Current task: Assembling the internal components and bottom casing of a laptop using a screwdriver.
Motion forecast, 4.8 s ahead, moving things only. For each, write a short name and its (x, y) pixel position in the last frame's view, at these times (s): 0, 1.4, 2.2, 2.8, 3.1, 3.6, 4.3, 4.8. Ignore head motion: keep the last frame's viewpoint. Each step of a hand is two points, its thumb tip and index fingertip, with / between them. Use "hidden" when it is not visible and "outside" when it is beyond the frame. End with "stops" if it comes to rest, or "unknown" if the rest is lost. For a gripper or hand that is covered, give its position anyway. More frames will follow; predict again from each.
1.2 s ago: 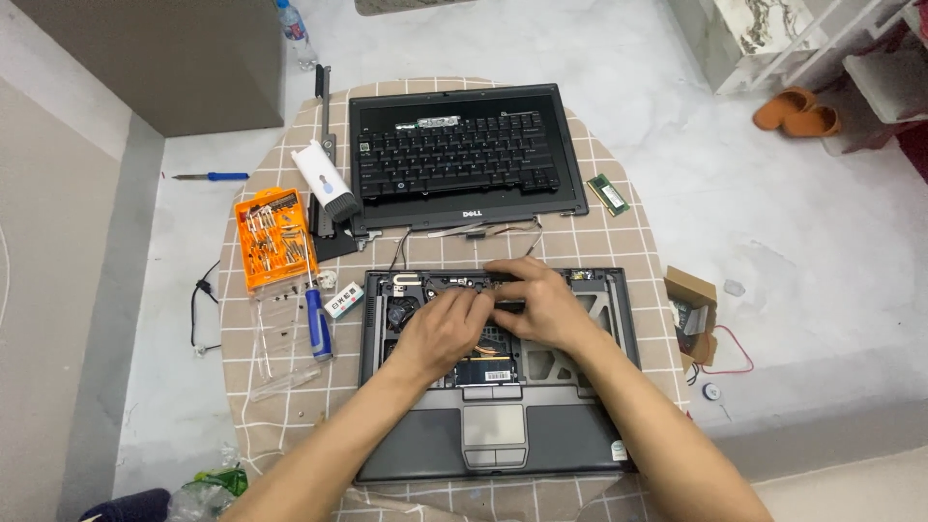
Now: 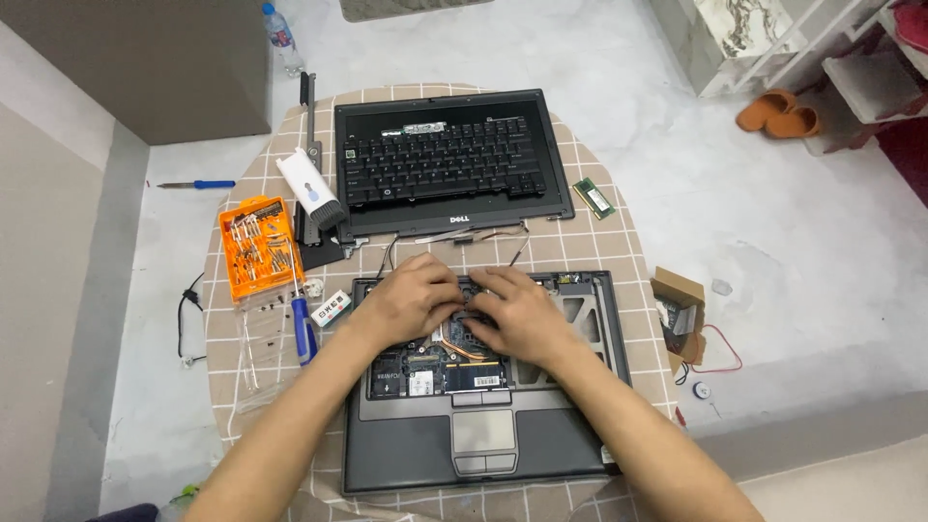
open gray laptop base: (483, 380) (483, 382) (481, 388) (483, 367) (483, 369) (491, 362) (501, 312) (505, 317)
left hand: (457, 304)/(458, 300) (394, 315)/(413, 294) (397, 321)/(377, 280) (399, 304)/(375, 267) (431, 414)/(424, 346) (428, 463)/(437, 380) (391, 375)/(369, 334) (468, 386)/(454, 331)
right hand: (474, 321)/(474, 307) (448, 374)/(459, 315) (455, 331)/(456, 275) (520, 269)/(550, 266) (512, 388)/(511, 336) (525, 457)/(497, 410) (546, 346)/(538, 314) (555, 361)/(546, 325)

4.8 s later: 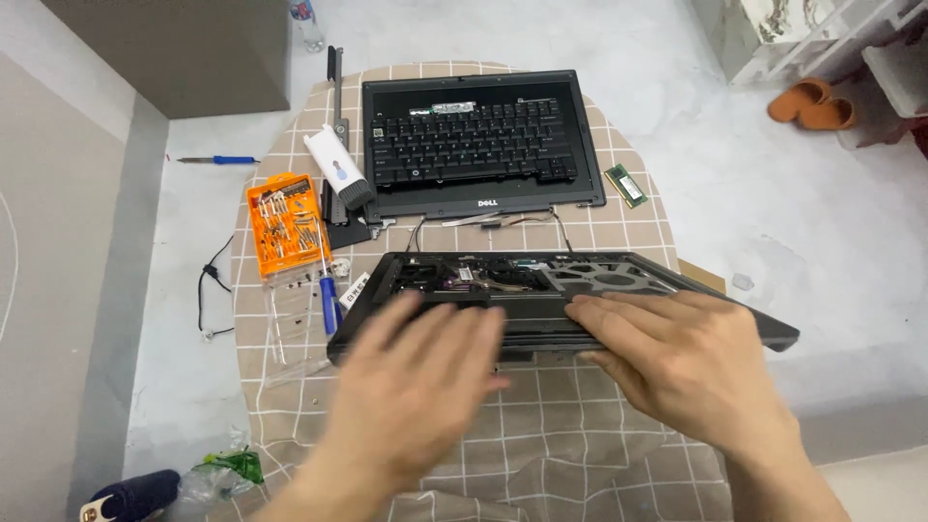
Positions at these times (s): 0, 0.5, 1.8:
left hand: (501, 367)/(490, 312) (526, 348)/(530, 318) (520, 384)/(488, 310)
right hand: (587, 345)/(579, 309) (552, 346)/(553, 328) (596, 331)/(595, 318)

